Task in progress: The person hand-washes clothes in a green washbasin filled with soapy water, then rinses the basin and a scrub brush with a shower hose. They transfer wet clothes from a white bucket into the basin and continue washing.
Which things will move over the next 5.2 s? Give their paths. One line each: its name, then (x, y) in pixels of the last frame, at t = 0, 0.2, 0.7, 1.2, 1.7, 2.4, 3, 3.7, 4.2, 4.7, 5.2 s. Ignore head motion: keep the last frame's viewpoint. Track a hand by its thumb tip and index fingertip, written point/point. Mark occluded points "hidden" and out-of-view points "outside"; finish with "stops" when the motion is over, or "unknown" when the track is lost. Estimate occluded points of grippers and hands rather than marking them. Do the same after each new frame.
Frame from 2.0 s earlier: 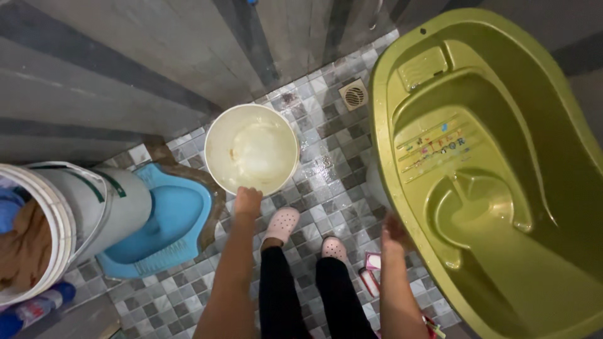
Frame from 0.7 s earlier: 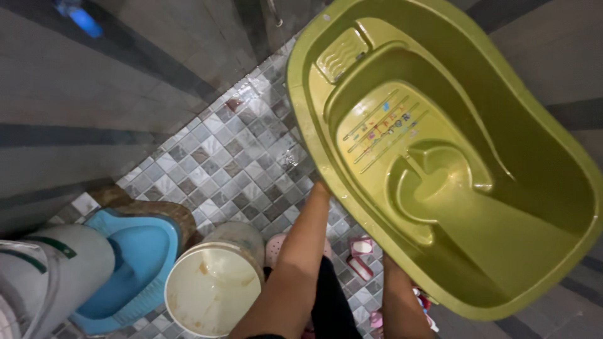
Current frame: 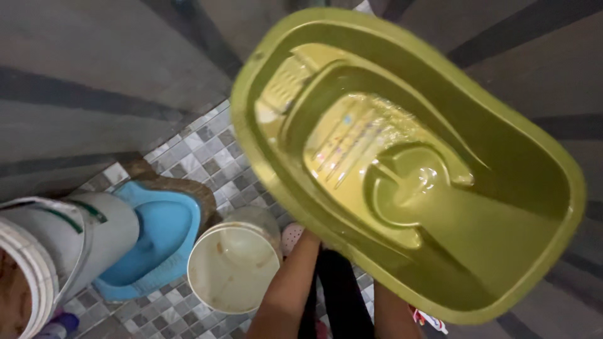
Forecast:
green plastic washbasin: (405, 169) (344, 169) (265, 145) (260, 147) (278, 141) (281, 196) (223, 170) stops
small cream plastic bucket: (236, 264) (236, 264) (236, 264) (236, 264) (236, 264) (236, 264) (236, 264) (288, 261) (341, 254) (353, 261) (334, 257)
blue tap handle: (169, 28) (169, 28) (169, 28) (169, 28) (193, 68) (218, 110) hidden hidden hidden hidden hidden
pink soap dish with soap: (357, 258) (357, 258) (357, 258) (357, 258) (357, 258) (357, 258) (357, 258) (357, 258) (357, 258) (391, 267) (417, 267)
left hand: (320, 186)/(334, 178) (292, 205)/(306, 195) (255, 211)/(269, 198) (241, 212)/(255, 198) (229, 216)/(246, 199) (193, 278)/(196, 272) (232, 279)/(212, 285) (252, 277)/(243, 258) (310, 281)/(295, 279) (316, 283)/(297, 283) (322, 237)/(301, 234)
right hand: (412, 230)/(403, 222) (397, 217)/(388, 210) (352, 168)/(342, 165) (345, 165)/(335, 163) (378, 175)/(368, 172) (263, 94)/(257, 63) (325, 239)/(322, 232) (404, 262)/(407, 255) (375, 273)/(385, 263) (367, 264)/(382, 255) (400, 260)/(411, 263)

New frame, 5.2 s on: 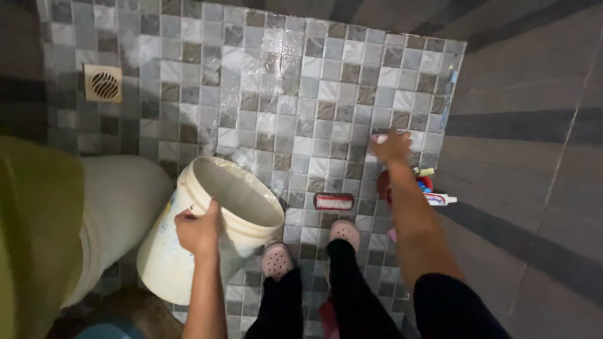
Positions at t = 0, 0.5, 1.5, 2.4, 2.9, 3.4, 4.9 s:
small cream plastic bucket: (215, 226) (264, 199) (261, 265) hidden hidden hidden hidden
red scrub brush: (334, 202) (336, 212) (388, 203) (419, 272) (232, 34) outside hidden
left hand: (216, 201)/(192, 215) (265, 202)/(229, 203) (301, 198)/(291, 192) (253, 236)/(239, 221) outside outside unknown
right hand: (371, 141)/(391, 133) (332, 215)/(336, 201) (370, 203)/(387, 200) (387, 245)/(406, 238) (258, 47)/(301, 37) outside outside

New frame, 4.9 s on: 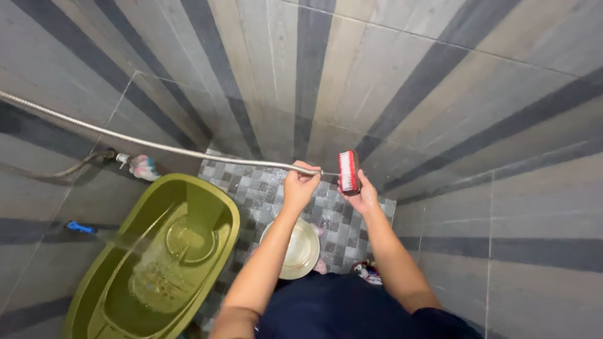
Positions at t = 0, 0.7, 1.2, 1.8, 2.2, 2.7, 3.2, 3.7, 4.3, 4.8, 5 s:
red scrub brush: (349, 172) (339, 153) (341, 149) (335, 152) stops
metal shower hose: (155, 145) (120, 139) (127, 142) (124, 140) (130, 141) (129, 140) (132, 140) (139, 138) (143, 142) stops
left hand: (319, 173)/(312, 169) (308, 154)/(303, 149) (312, 157)/(308, 152) (306, 134)/(302, 130) (313, 147)/(307, 142) (305, 134)/(300, 131) (309, 140)/(303, 137) (319, 160)/(314, 155) (313, 162)/(308, 158) (313, 158)/(307, 155) (311, 154)/(305, 151)
right hand: (362, 171)/(347, 170) (354, 153)/(335, 151) (355, 148)/(336, 148) (350, 149)/(331, 150) (350, 147)/(331, 147) (348, 149)/(331, 149) stops

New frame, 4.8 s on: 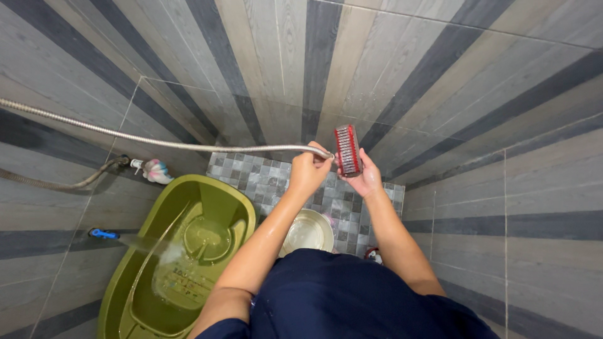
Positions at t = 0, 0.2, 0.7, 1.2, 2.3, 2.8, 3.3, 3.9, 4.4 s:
metal shower hose: (168, 144) (165, 143) (165, 147) (169, 148) (168, 145) (158, 145) stops
left hand: (331, 157)/(325, 154) (329, 153)/(323, 150) (321, 143)/(316, 139) (331, 162)/(326, 158) (335, 157)/(329, 153) (317, 137)/(311, 133) (319, 135)/(313, 132) (320, 146)/(315, 143) (319, 144)/(313, 141)

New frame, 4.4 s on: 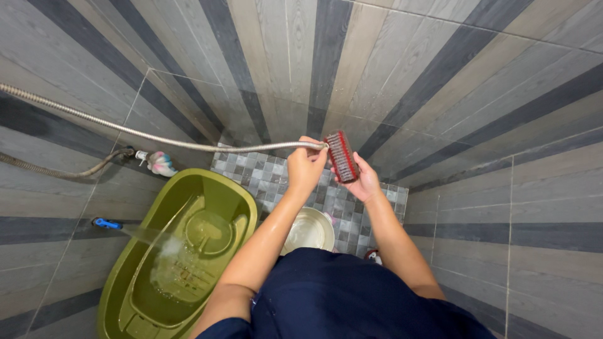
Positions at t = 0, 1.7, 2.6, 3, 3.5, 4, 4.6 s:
metal shower hose: (162, 141) (132, 185) (130, 148) (159, 143) (94, 113) stops
metal shower valve: (141, 156) (141, 156) (141, 156) (141, 156) (141, 156) (141, 151) (158, 148)
left hand: (326, 147)/(320, 145) (254, 127)/(258, 123) (322, 143)/(318, 136) (309, 144)/(307, 146) (169, 159)/(171, 162) (166, 153)/(158, 148) (195, 162)/(185, 153)
right hand: (357, 153)/(339, 152) outside (356, 113)/(352, 124) (327, 140)/(317, 145) (323, 169)/(322, 170) (316, 171)/(314, 173) (288, 170)/(287, 173)

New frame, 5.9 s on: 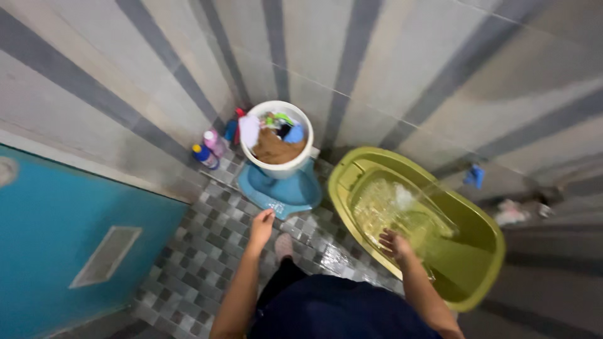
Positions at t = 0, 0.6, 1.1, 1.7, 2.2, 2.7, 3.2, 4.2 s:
bunch of brown and blue clothes: (280, 144) (280, 144) (272, 146) (350, 165) (374, 196) stops
bunch of dark mauve and green clothes: hidden hidden hidden (268, 142) (268, 142) (272, 144) (300, 144) (374, 136)
left hand: (274, 211)/(274, 207) (263, 199)/(264, 197) (264, 199)/(266, 197) (272, 164)/(266, 162) (259, 169)/(246, 159) (266, 182)/(246, 171) (274, 180)/(253, 172) (264, 183)/(255, 185)
right hand: (388, 226)/(379, 224) (289, 172)/(292, 140) (284, 159)/(280, 141) (365, 184)/(379, 168) (348, 177)/(362, 164) (275, 149)/(267, 128) (306, 149)/(313, 136) (398, 119)/(403, 113)

